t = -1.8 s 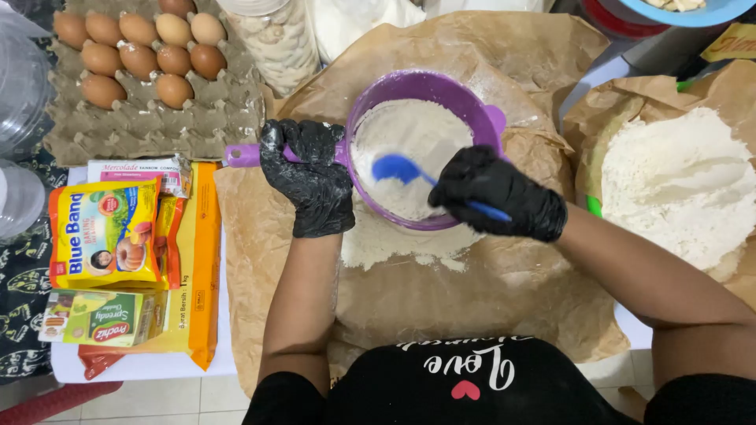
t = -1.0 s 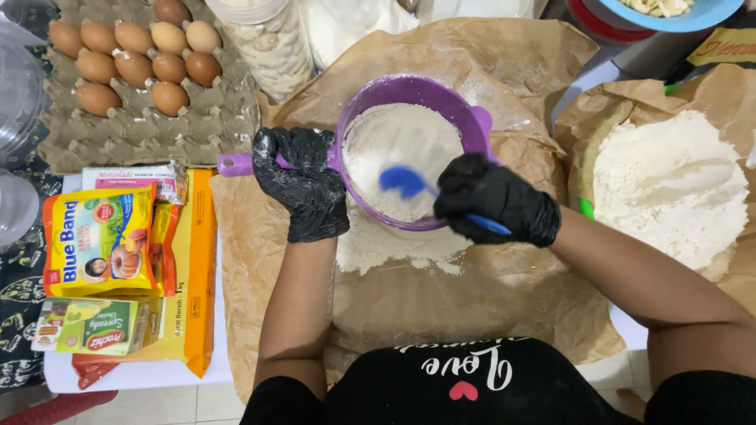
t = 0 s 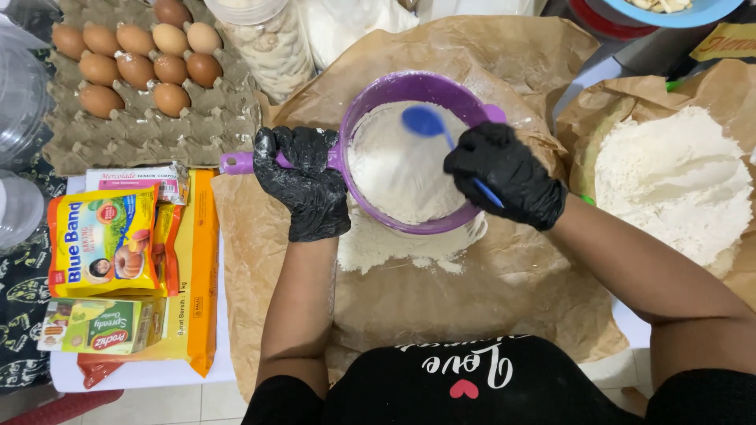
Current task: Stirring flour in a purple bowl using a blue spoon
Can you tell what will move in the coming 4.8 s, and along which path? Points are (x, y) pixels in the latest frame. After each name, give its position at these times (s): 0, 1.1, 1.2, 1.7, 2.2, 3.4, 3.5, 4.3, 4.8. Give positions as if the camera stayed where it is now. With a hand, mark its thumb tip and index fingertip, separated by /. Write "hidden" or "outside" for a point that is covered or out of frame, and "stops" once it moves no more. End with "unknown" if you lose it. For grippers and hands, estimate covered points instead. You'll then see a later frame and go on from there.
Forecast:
blue plastic spoon: (446, 139) (444, 129) (441, 138) (452, 158) (442, 183) (440, 149) (456, 133) (460, 151) (450, 130)
left hand: (256, 129)/(288, 154) (264, 128)/(291, 156) (268, 126)/(290, 156) (253, 136)/(286, 154) (262, 137)/(294, 155) (261, 158)/(296, 151) (258, 156)/(295, 155) (248, 136)/(284, 146) (265, 128)/(295, 157)
right hand: (450, 177)/(450, 171) (445, 174)/(443, 162) (444, 175)/(441, 162) (442, 198)/(452, 186) (447, 155)/(440, 170) (458, 174)/(448, 156) (466, 165)/(458, 140) (476, 173)/(473, 158) (459, 162)/(451, 146)

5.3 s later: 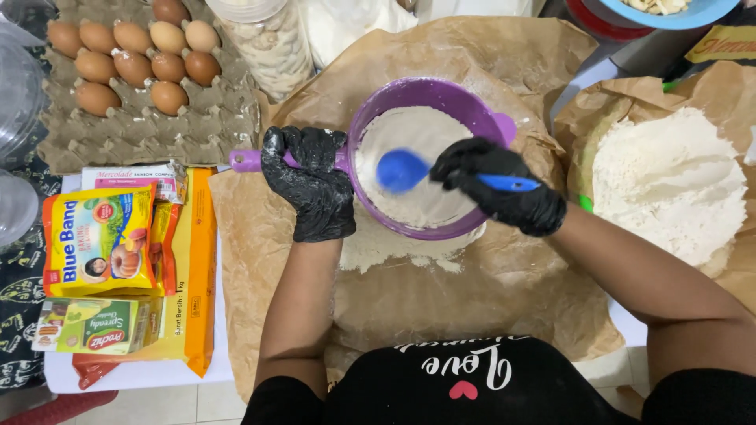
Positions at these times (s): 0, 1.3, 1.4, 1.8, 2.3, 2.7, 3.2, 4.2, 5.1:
purple plastic sieve with handle: (424, 158) (423, 158) (423, 155) (423, 145) (436, 106) (435, 123) (418, 119) (408, 116) (409, 97)
blue plastic spoon: (430, 174) (462, 127) (465, 125) (462, 131) (483, 108) (482, 115) (479, 116) (455, 131) (426, 150)
left hand: (264, 131)/(294, 151) (253, 123)/(284, 150) (254, 126)/(285, 151) (263, 121)/(283, 135) (346, 143)/(355, 132) (346, 148)/(351, 133) (326, 136)/(334, 128) (331, 130)/(331, 137) (371, 149)/(349, 143)
right hand: (438, 177)/(431, 172) (473, 104)/(472, 88) (473, 106)/(472, 94) (480, 143)/(476, 116) (506, 91)/(509, 95) (502, 96)/(501, 96) (518, 99)/(509, 96) (498, 176)/(473, 159) (430, 174)/(428, 164)

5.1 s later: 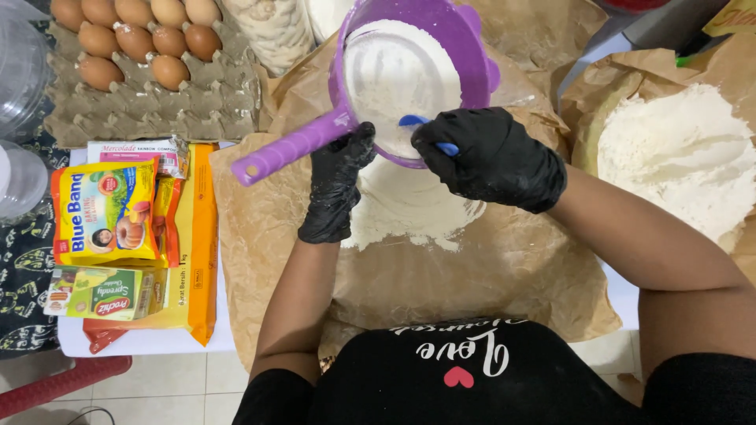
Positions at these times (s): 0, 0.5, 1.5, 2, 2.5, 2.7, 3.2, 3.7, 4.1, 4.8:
purple plastic sieve with handle: (409, 73) (418, 79) (408, 93) (406, 87) (407, 89) (406, 86) (408, 89) (409, 93) (411, 94) (417, 100)
blue plastic spoon: (421, 125) (411, 108) (434, 112) (427, 119) (475, 87) (448, 128) (484, 88) (436, 137) (433, 136) (418, 109)
left hand: (369, 127)/(347, 121) (385, 129)/(371, 134) (336, 120)/(333, 114) (336, 122)/(334, 115) (333, 127)/(336, 109) (332, 126)/(338, 112) (332, 128)/(329, 117) (334, 127)/(334, 116) (332, 124)/(331, 113) (314, 127)/(339, 128)
right hand: (424, 150)/(422, 140) (418, 84)/(407, 97) (455, 142)/(447, 133) (450, 138)/(438, 128) (495, 96)/(483, 105) (474, 122)/(465, 135) (489, 115)/(491, 107) (451, 164)/(451, 150) (462, 175)/(449, 163) (444, 155)/(431, 139)

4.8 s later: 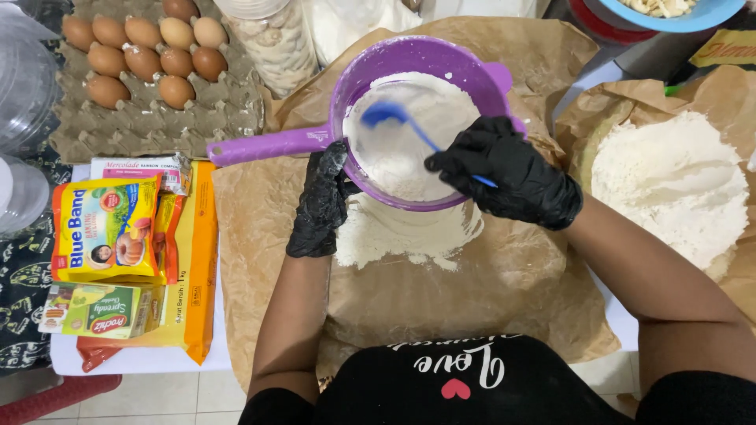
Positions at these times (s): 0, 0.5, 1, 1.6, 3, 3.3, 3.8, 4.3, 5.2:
purple plastic sieve with handle: (418, 122) (421, 112) (416, 109) (419, 113) (423, 115) (436, 121) (423, 113) stops
blue plastic spoon: (419, 132) (441, 141) (432, 159) (457, 108) (440, 169) (440, 139) (436, 150) (435, 156) (465, 119)
left hand: (318, 146)/(342, 147) (351, 145)/(346, 140) (344, 137)/(343, 136) (345, 138)/(344, 140) (369, 141)/(360, 141) (379, 150)/(367, 140) (354, 139)/(353, 142) stops
right hand: (444, 176)/(432, 161) (456, 169)/(448, 165) (460, 181)/(454, 176) (472, 178)/(466, 150) (459, 181)/(450, 169) (478, 120)/(476, 120) (472, 147)/(470, 137) (455, 197)/(446, 185) (464, 183)/(455, 163)

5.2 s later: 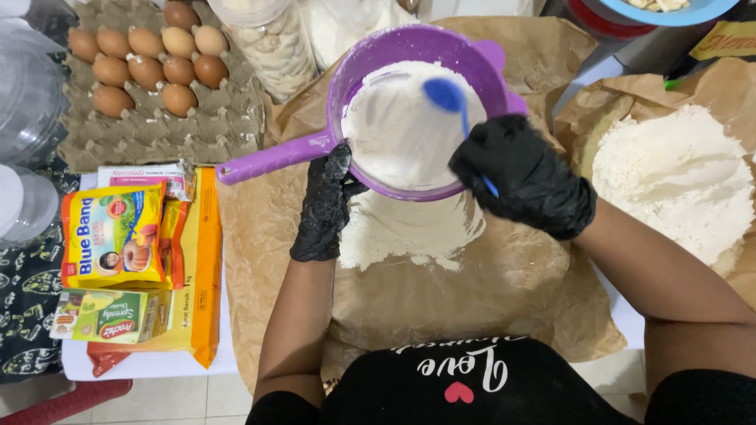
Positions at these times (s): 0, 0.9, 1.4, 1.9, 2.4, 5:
purple plastic sieve with handle: (417, 112) (417, 115) (425, 118) (430, 128) (434, 137) (412, 107)
blue plastic spoon: (462, 118) (408, 163) (412, 138) (414, 164) (438, 110) (741, 176)
left hand: (349, 142)/(349, 141) (355, 146)/(351, 139) (356, 145)/(355, 141) (360, 150)/(354, 143) (359, 163)/(361, 139) (341, 142)/(343, 140)
right hand: (463, 181)/(454, 162) (433, 204)/(422, 187) (435, 197)/(432, 184) (443, 207)/(425, 205) (457, 153)/(436, 138) outside/(726, 68)

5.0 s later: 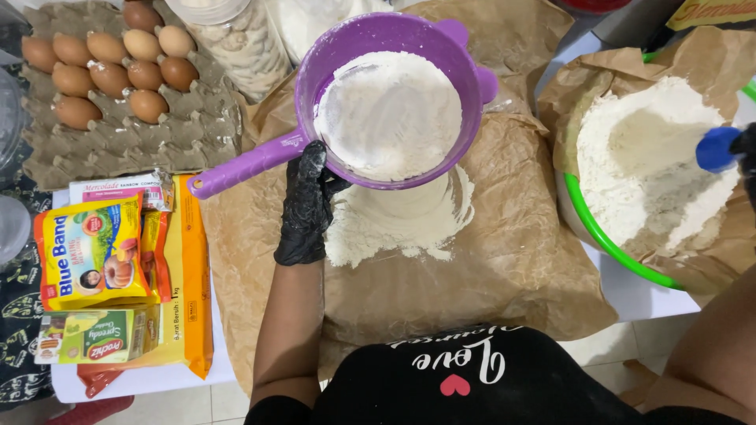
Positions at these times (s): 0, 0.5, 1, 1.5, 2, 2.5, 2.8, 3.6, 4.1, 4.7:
purple plastic sieve with handle: (389, 102) (387, 102) (401, 116) (402, 117) (392, 111) (398, 114) (389, 105) (390, 107) (400, 117) (396, 114)
blue plastic spoon: (721, 149) (660, 136) (586, 120) (494, 101) (439, 136) (447, 124) (431, 114) (498, 53) (481, 87) (499, 65)
left hand: (318, 142)/(320, 140) (320, 142)/(319, 139) (329, 151)/(329, 143) (326, 158)/(327, 138) (325, 149)/(327, 143) (329, 149)/(330, 148) (320, 147)/(321, 142) (310, 152)/(319, 133) (324, 155)/(332, 138) (314, 153)/(327, 137)

